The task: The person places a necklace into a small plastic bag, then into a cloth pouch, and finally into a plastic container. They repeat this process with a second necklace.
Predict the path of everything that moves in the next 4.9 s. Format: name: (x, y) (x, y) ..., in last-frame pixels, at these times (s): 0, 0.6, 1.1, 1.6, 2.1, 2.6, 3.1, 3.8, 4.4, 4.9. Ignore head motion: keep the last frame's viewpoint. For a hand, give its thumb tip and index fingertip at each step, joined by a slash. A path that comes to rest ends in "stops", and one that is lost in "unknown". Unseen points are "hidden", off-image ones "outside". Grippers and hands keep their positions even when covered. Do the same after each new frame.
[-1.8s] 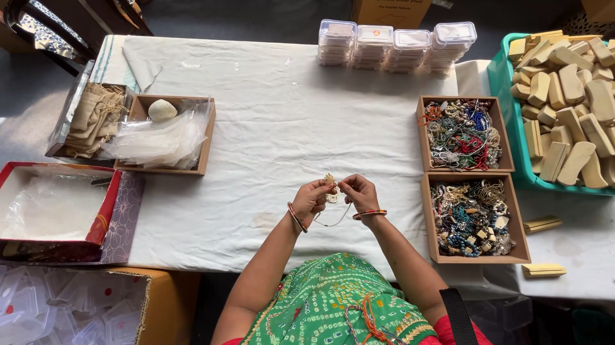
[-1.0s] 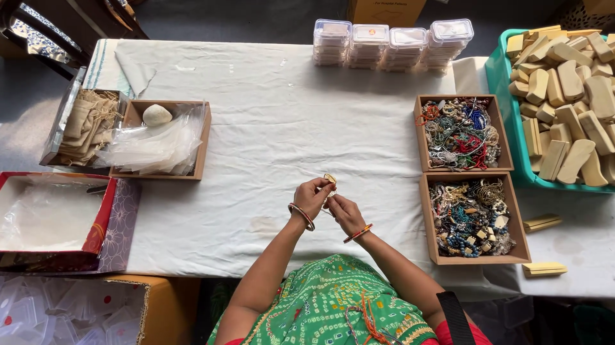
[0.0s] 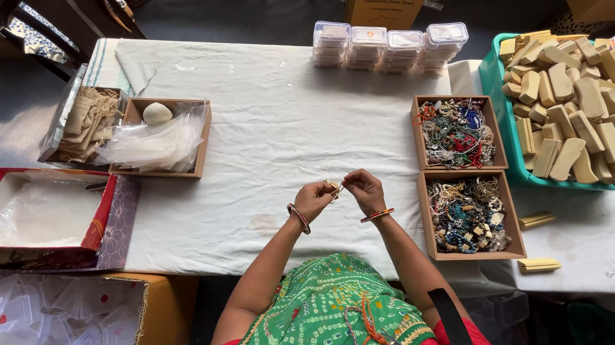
gold pendant necklace with pale cord: (333, 189) (327, 188) (325, 191) (303, 187) (329, 185) (286, 193) (274, 193) (266, 191) (302, 183) (309, 210)
small clear plastic bag: hidden hidden hidden hidden hidden hidden hidden hidden (266, 183) (283, 184)
left hand: (332, 194)/(336, 190) (331, 190)/(332, 191) (327, 206)/(327, 204) (308, 189)/(304, 188) (330, 188)/(330, 186) (285, 190)/(282, 191) (175, 135)/(177, 128) (150, 129)/(150, 123) (260, 174)/(262, 172) (289, 218)/(290, 202)
right hand: (343, 183)/(345, 179) (329, 203)/(332, 200) (331, 203)/(331, 199) (371, 170)/(368, 166) (332, 191)/(331, 180) (294, 191)/(290, 186) (277, 185)/(278, 182) (271, 184)/(272, 181) (306, 180)/(310, 177) (313, 202)/(312, 199)

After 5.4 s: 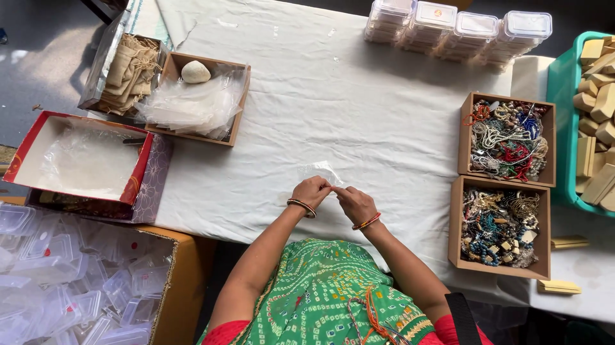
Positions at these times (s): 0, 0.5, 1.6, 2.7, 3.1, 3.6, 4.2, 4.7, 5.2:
gold pendant necklace with pale cord: hidden hidden hidden (375, 205) (368, 207) (359, 210) (359, 196) stops
small clear plastic bag: (323, 175) (338, 188) (357, 203) (366, 197) (366, 198) (371, 198) (361, 189) stops
left hand: (330, 188)/(329, 189) (331, 179)/(333, 181) (361, 203)/(361, 194) (355, 194)/(368, 183) (357, 190)/(371, 182) (343, 174)/(341, 148) (354, 182)/(363, 184) (362, 184)/(367, 180) (370, 191)/(373, 187)
right hand: (338, 198)/(333, 187) (349, 204)/(345, 198) (368, 205)/(367, 194) (373, 204)/(377, 199) (380, 196)/(380, 190) (381, 193)/(382, 192) (395, 199)/(403, 186) (425, 185)/(440, 156) (461, 160)/(459, 152)

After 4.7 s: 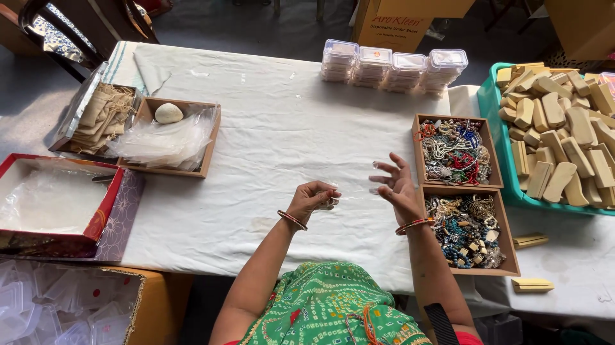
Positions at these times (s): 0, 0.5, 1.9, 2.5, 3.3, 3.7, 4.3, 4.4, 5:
gold pendant necklace with pale cord: (330, 202) (333, 205) (327, 201) (340, 196) (341, 197) (340, 196) (324, 193) (323, 186) (303, 174)
small clear plastic bag: (331, 196) (334, 199) (335, 196) (362, 189) (359, 190) (353, 178) (326, 191) (326, 182) (302, 171)
left hand: (329, 191)/(334, 188) (338, 199)/(341, 195) (331, 191)/(337, 189) (340, 193)/(342, 191) (336, 192)/(338, 189) (343, 200)/(331, 184) (318, 184)/(318, 181) (315, 183)/(314, 182) (297, 164)/(297, 164)
right hand: (382, 181)/(393, 156) (411, 158)/(411, 155) (374, 225)/(374, 168) (376, 185)/(378, 185) (357, 187)/(356, 179) (350, 186)/(349, 180) (329, 200)/(320, 183) (321, 193)/(319, 183) (304, 166)/(303, 163)

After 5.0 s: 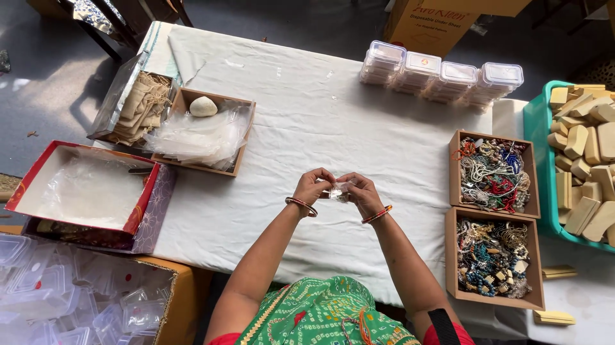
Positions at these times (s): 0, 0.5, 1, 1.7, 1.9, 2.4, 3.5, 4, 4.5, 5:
gold pendant necklace with pale cord: (338, 194) (312, 193) (275, 200) (310, 219) (329, 207) (313, 216) (301, 214) hidden hidden hidden
small clear plastic bag: (338, 191) (311, 192) (275, 199) (311, 218) (330, 206) (314, 215) (301, 214) hidden hidden hidden
beige cloth pouch: hidden hidden hidden (223, 132) (284, 186) (290, 187) (296, 193) (304, 192) (311, 202) (313, 204)
left hand: (334, 183)/(333, 182) (212, 160)/(210, 157) (115, 159)/(114, 151) (213, 139)/(214, 136) (275, 184)/(276, 185) (287, 205)/(286, 199) (288, 209)/(289, 206) (292, 207)/(295, 203) (299, 215)/(301, 212) (304, 212)/(305, 210)
right hand: (341, 185)/(340, 182) (308, 200)/(310, 189) (273, 203)/(276, 192) (310, 222)/(315, 214) (322, 208)/(328, 206) (313, 215)/(319, 209) (307, 213)/(313, 212) (309, 207)/(315, 203) (321, 213)/(327, 208) (316, 215)/(322, 212)

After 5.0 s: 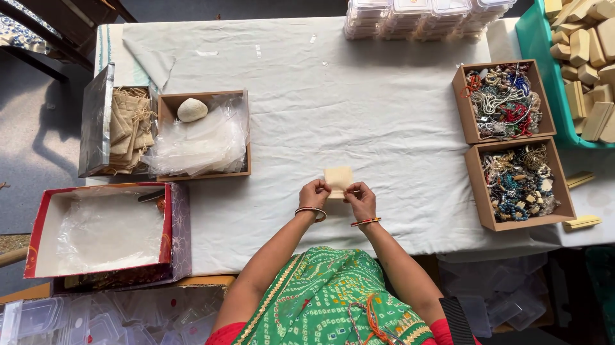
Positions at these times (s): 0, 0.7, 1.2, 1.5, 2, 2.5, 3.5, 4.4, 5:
beige cloth pouch: (337, 181) (344, 184) (347, 180) (351, 183) (348, 182) (337, 191) (346, 183) (395, 177) (368, 181)
clear plastic container with red sticker: hidden hidden hidden hidden hidden hidden outside (365, 177) (370, 174)
left hand: (330, 191)/(329, 189) (333, 191)/(336, 186) (340, 195)/(348, 190) (349, 180)/(353, 172) (347, 174)/(340, 170) (336, 181)/(328, 179) outside (357, 196)/(365, 189) (360, 196)/(361, 188)
right hand: (345, 191)/(349, 186) (354, 198)/(348, 194) (354, 197)/(353, 191) (357, 181)/(358, 180) (355, 181)/(357, 170) (342, 187)/(342, 180) (347, 178)/(347, 173) (400, 179)/(400, 168) (375, 185)/(377, 172)

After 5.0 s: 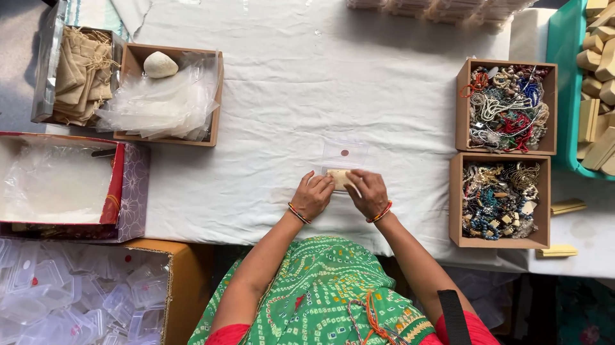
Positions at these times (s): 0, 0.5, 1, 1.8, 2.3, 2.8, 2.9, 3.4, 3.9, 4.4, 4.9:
clear plastic container with red sticker: (343, 172) (343, 177) (361, 176) (468, 4) outside outside stops
thin pale necklace: hidden hidden hidden hidden hidden hidden hidden hidden (474, 179) (369, 168) (357, 161)
left hand: (329, 193)/(332, 185) (325, 198)/(329, 196) (351, 186)/(356, 168) (367, 168)/(366, 136) (366, 169)/(365, 137) (366, 168)/(365, 136) (365, 171)/(361, 141) (365, 166)/(362, 136) (401, 187)/(405, 166) (363, 150)/(372, 147) (357, 151)/(359, 144)
right hand: (345, 185)/(349, 172) (344, 197)/(347, 181) (366, 187)/(373, 160) (478, 14)/outside outside (508, 18)/(518, 4) (524, 56)/(532, 53) (491, 185)/(500, 181) (485, 173)/(484, 170) (377, 177)/(382, 179) (359, 167)/(358, 162)

